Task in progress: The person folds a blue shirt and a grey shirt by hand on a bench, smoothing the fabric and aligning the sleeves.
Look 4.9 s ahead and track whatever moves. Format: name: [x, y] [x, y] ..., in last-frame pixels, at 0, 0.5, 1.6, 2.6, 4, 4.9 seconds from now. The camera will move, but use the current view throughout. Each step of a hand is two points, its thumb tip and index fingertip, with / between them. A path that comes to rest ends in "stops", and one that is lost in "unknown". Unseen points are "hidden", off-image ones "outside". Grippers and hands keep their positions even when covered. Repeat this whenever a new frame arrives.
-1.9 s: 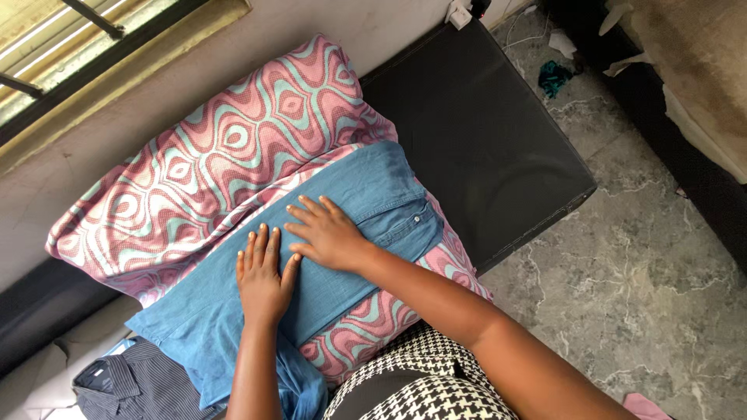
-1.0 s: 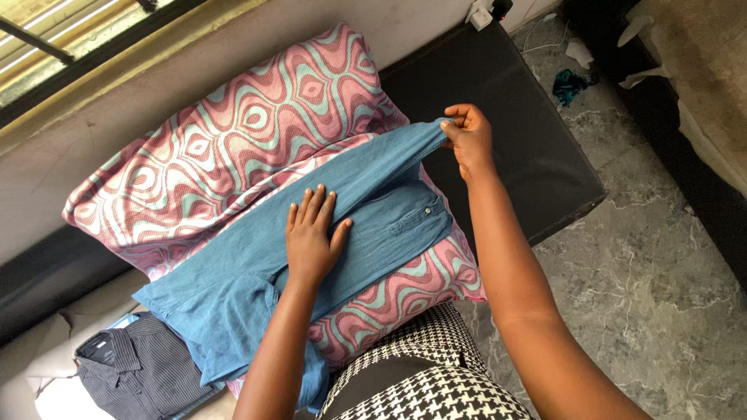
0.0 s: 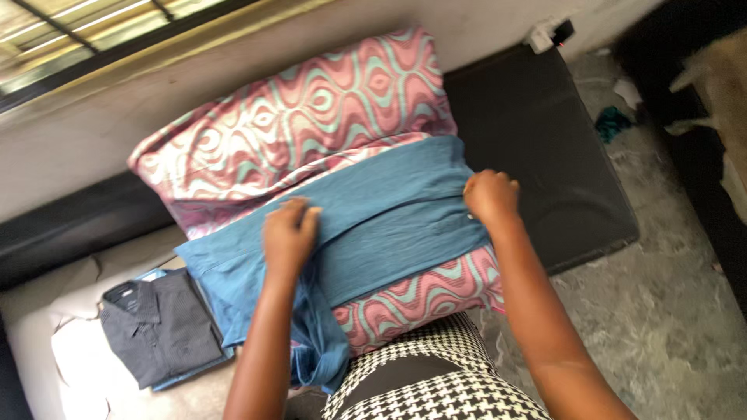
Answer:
blue button-up shirt: [338, 233] [337, 238] [319, 236] [317, 241] [344, 227] [339, 225]
left hand: [324, 215]/[319, 206] [269, 213]/[240, 203] [276, 367]/[263, 352] [320, 275]/[322, 272] [251, 216]/[241, 211] [215, 227]/[217, 234]
right hand: [469, 180]/[468, 183] [395, 165]/[408, 136] [396, 174]/[401, 151] [432, 170]/[431, 179] [407, 185]/[402, 186] [336, 256]/[340, 265]

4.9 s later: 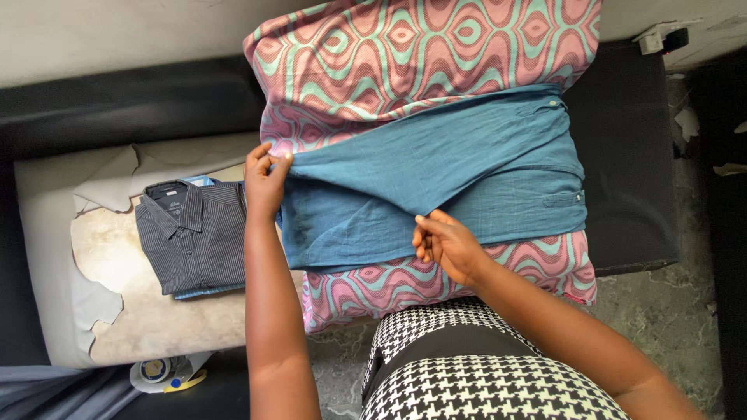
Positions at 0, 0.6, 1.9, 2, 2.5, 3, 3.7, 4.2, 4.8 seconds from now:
blue button-up shirt: [426, 187] [421, 199] [429, 201] [429, 204] [418, 205] [410, 195] [426, 207] [424, 206] [418, 203]
left hand: [288, 158]/[284, 166] [433, 221]/[420, 206] [412, 235]/[404, 232] [412, 240]/[405, 237] [408, 237]/[405, 229] [314, 181]/[280, 180] [465, 179]/[458, 149] [459, 179]/[428, 147] [433, 167]/[391, 147]
right hand: [422, 217]/[422, 227] [446, 177]/[445, 190] [565, 143]/[585, 143] [566, 159]/[588, 155] [555, 183]/[570, 180] [557, 162]/[557, 158] [438, 181]/[437, 151] [495, 145]/[514, 123] [536, 152]/[518, 152]

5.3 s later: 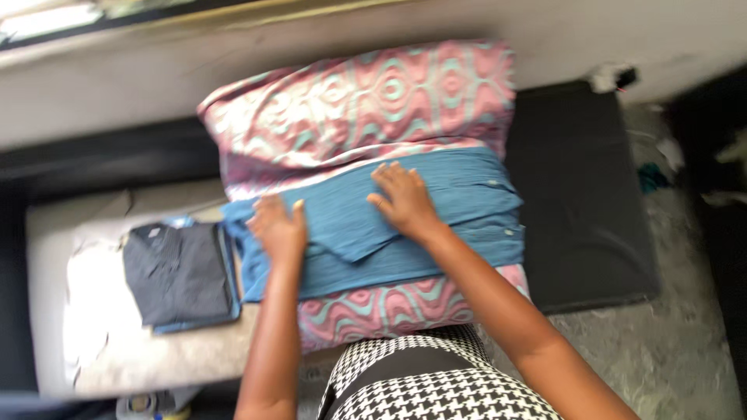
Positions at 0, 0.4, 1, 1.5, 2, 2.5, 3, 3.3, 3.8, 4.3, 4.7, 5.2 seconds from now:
blue button-up shirt: [379, 224] [357, 224] [357, 224] [343, 225] [361, 223] [333, 224] [352, 236] [361, 237] [355, 233] [357, 236] [355, 231] [365, 229]
left hand: [301, 204]/[272, 193] [317, 206]/[300, 185] [235, 203]/[230, 195] [329, 253]/[329, 225] [242, 218]/[235, 217] [347, 223]/[345, 198] [416, 232]/[414, 204] [426, 242]/[420, 208] [444, 236]/[432, 201] [448, 233]/[440, 202] stops
right hand: [371, 200]/[376, 175] [338, 205]/[333, 187] [333, 202]/[329, 185] [335, 204]/[332, 186] [336, 204]/[334, 186] [292, 291]/[280, 265] [411, 240]/[423, 220] [446, 256]/[463, 231] [459, 269]/[453, 267] [437, 259]/[431, 248] [437, 253]/[435, 253] [437, 241]/[436, 227]

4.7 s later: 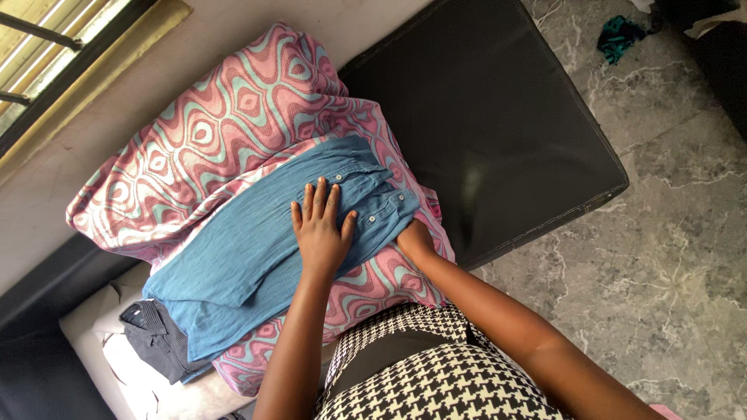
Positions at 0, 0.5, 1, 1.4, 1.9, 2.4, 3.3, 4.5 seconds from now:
left hand: [353, 212]/[334, 185] [353, 210]/[334, 183] [352, 208]/[331, 183] [352, 208]/[328, 180] [343, 216]/[326, 189] [357, 211]/[352, 175] [365, 208]/[362, 185] [360, 218]/[355, 185]
right hand: [391, 222]/[395, 220] [372, 215]/[373, 200] [358, 200]/[360, 186] [351, 186]/[351, 174] [338, 200]/[337, 186] [362, 165]/[360, 155] [359, 161]/[353, 152] [351, 138]/[347, 127]

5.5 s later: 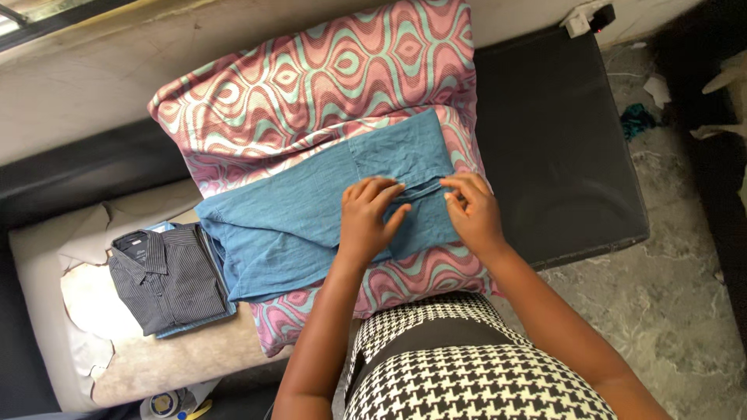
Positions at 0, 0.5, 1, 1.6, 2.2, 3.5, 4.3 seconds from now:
blue button-up shirt: [333, 212] [328, 217] [326, 222] [330, 223] [333, 217] [338, 245] [335, 237]
left hand: [399, 202]/[394, 187] [389, 209]/[374, 208] [437, 199]/[426, 166] [404, 170]/[381, 146] [393, 167]/[380, 143] [386, 219]/[366, 189] [362, 210]/[366, 215]
right hand: [448, 196]/[444, 183] [439, 192]/[434, 178] [406, 203]/[412, 173] [415, 183]/[414, 161] [394, 200]/[410, 160] [440, 224]/[422, 185] [348, 267]/[360, 208]

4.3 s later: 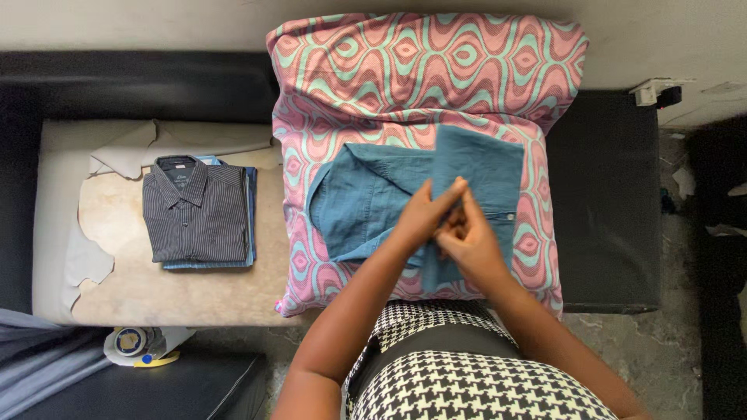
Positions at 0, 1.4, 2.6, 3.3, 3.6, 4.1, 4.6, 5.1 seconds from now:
blue button-up shirt: [420, 204] [437, 159] [434, 211] [440, 208] [452, 210] [435, 206] [445, 199] [417, 188]
left hand: [455, 186]/[448, 193] [363, 210]/[359, 208] [386, 176]/[369, 169] [395, 203]/[396, 202] [426, 194]/[437, 182] [356, 206]/[333, 211] [453, 255]/[429, 198] [282, 225]/[284, 221]
right hand: [437, 234]/[459, 182] [581, 201]/[585, 202] [491, 179]/[484, 163] [423, 254]/[431, 186] [519, 196]/[534, 158] [544, 196]/[534, 208] [507, 208]/[524, 184] [498, 197]/[517, 169]

